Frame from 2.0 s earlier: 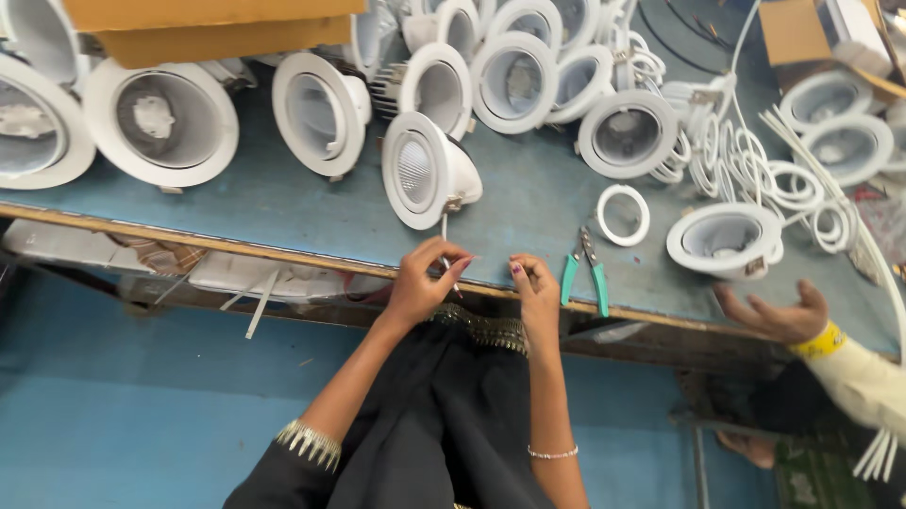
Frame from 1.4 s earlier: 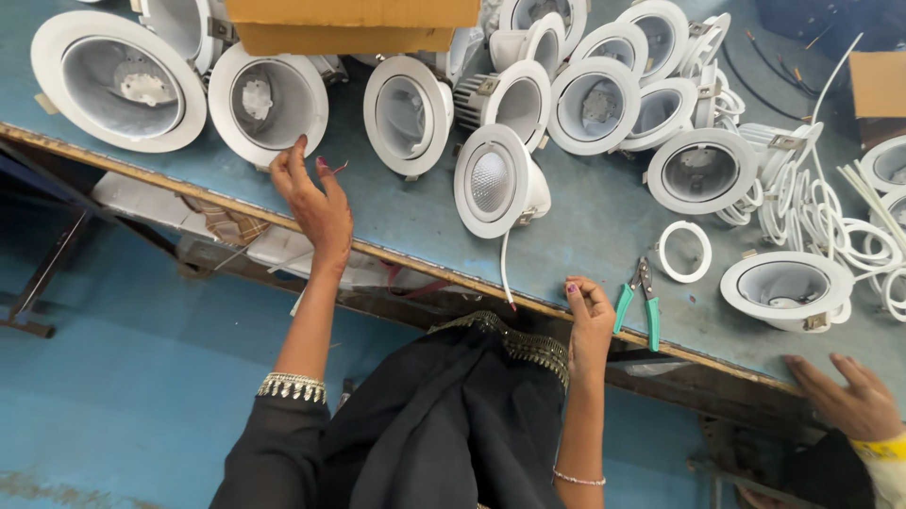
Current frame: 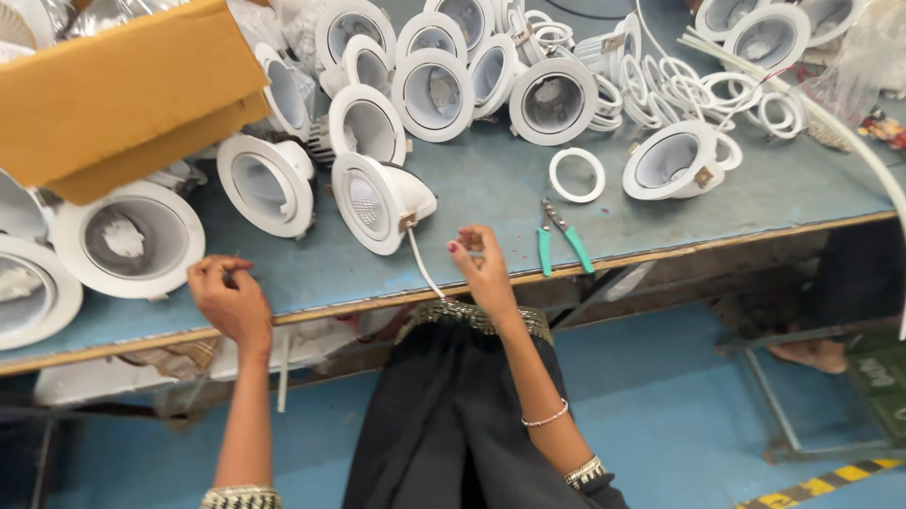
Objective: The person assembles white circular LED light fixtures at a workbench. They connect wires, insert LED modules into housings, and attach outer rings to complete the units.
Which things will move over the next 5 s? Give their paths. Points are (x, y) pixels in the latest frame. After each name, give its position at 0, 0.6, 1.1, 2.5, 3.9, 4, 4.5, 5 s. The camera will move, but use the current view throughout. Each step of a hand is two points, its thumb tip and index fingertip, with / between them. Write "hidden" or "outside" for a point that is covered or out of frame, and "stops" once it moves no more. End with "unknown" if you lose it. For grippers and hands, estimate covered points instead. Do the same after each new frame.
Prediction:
white downlight with fitted reflector: (377, 202) (423, 193) (421, 186) (586, 170) (503, 127) (502, 126) stops
white downlight housing with LED chip and wire: (672, 160) (672, 160) (672, 160) (672, 160) (672, 160) (672, 160) (672, 160) (678, 142)
left hand: (237, 270)/(247, 268) (262, 255)/(268, 252) (268, 246)/(272, 246) (274, 252)/(284, 249) (298, 254)/(310, 257) (299, 254)/(310, 257) (307, 245)/(314, 246) (316, 240)/(317, 239)
right hand: (452, 247)/(461, 232) (406, 219)/(431, 196) (391, 211)/(422, 184) (574, 208)/(610, 192) (524, 134)/(529, 113) (528, 134)/(535, 109) (556, 100)/(561, 96) (685, 123)/(708, 122)

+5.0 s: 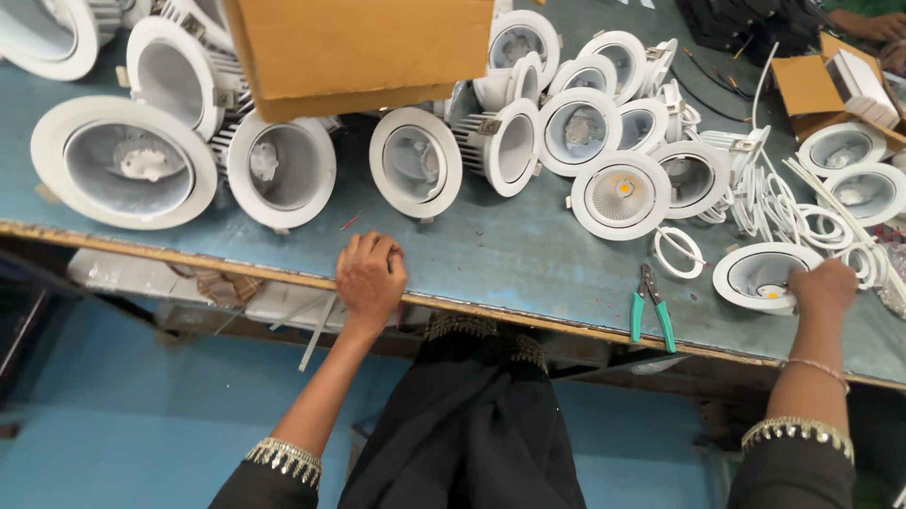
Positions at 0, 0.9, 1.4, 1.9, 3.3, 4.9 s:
white downlight housing with LED chip and wire: (769, 277) (503, 263) (485, 260) (485, 264) (486, 266) hidden
left hand: (395, 253)/(396, 253) (394, 253)/(398, 257) (394, 252)/(400, 257) (475, 257)/(455, 249) (472, 258)/(459, 255) unknown
right hand: (790, 265)/(813, 273) (535, 253)/(539, 242) (518, 257)/(523, 246) (520, 263)/(525, 257) (526, 267)/(525, 258) unknown

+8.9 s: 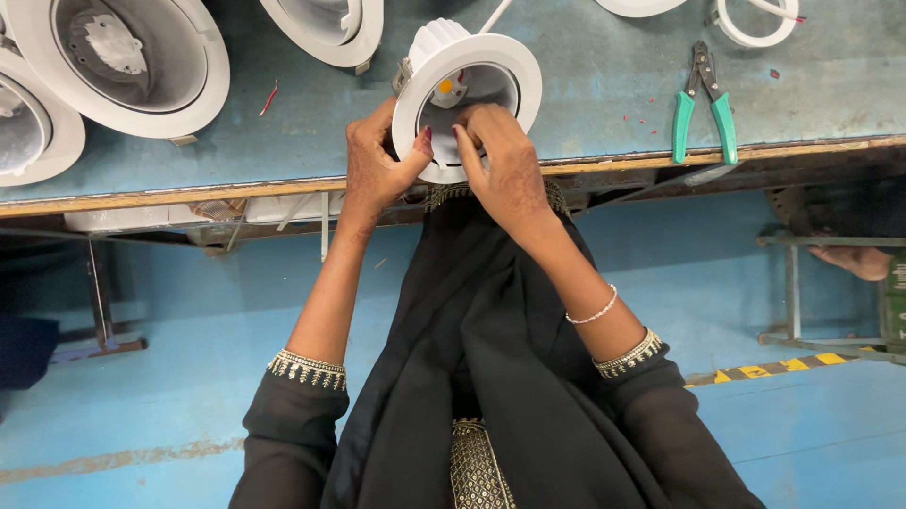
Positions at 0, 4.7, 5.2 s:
white downlight housing with LED chip and wire: (467, 103) (457, 135) (465, 132)
right hand: (459, 132)/(468, 132) (435, 159)/(454, 91) (464, 162)/(445, 101)

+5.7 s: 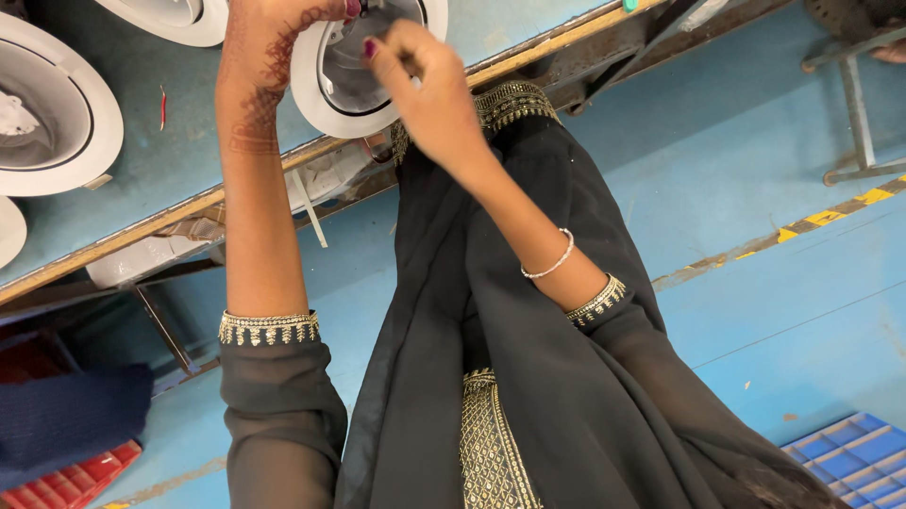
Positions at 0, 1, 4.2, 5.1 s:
white downlight housing with LED chip and wire: (368, 57) (380, 33) (367, 35) (367, 35)
silver faceted reflector cup: hidden hidden (77, 340) (356, 204)
left hand: (335, 12)/(338, 7) (360, 1)/outside outside (292, 186)/(342, 136)
right hand: (374, 52)/(384, 64) (377, 97)/(348, 39) unknown

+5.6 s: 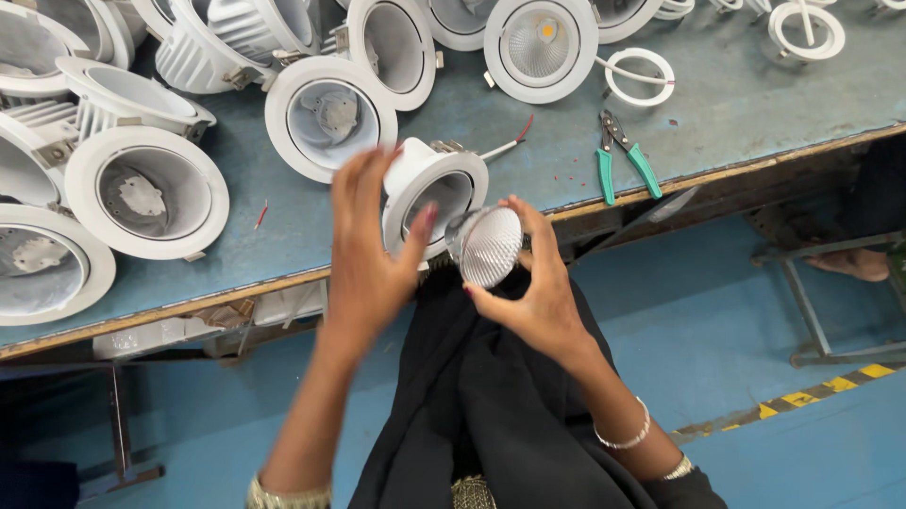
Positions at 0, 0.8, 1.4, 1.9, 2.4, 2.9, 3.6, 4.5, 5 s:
white downlight housing with LED chip and wire: (435, 201) (419, 169) (422, 172) (427, 172) (431, 174) (433, 176) (432, 179) (448, 182) (467, 175)
silver faceted reflector cup: (486, 245) (504, 180) (435, 182) (426, 176) (432, 177) (431, 180) (430, 182) (450, 184) (472, 178)
left hand: (432, 211)/(393, 151) (406, 118)/(418, 97) (403, 125)/(407, 106) (404, 131)/(410, 108) (415, 132)/(419, 110) (417, 136)/(420, 111) (411, 141)/(413, 117) (451, 137)/(447, 107) (467, 210)/(408, 163)
right hand: (467, 289)/(512, 197) (472, 217)/(539, 136) (413, 218)/(458, 140) (410, 214)/(440, 133) (400, 205)/(457, 143) (406, 209)/(447, 148) (419, 220)/(446, 147) (442, 200)/(490, 154) (469, 196)/(502, 152)

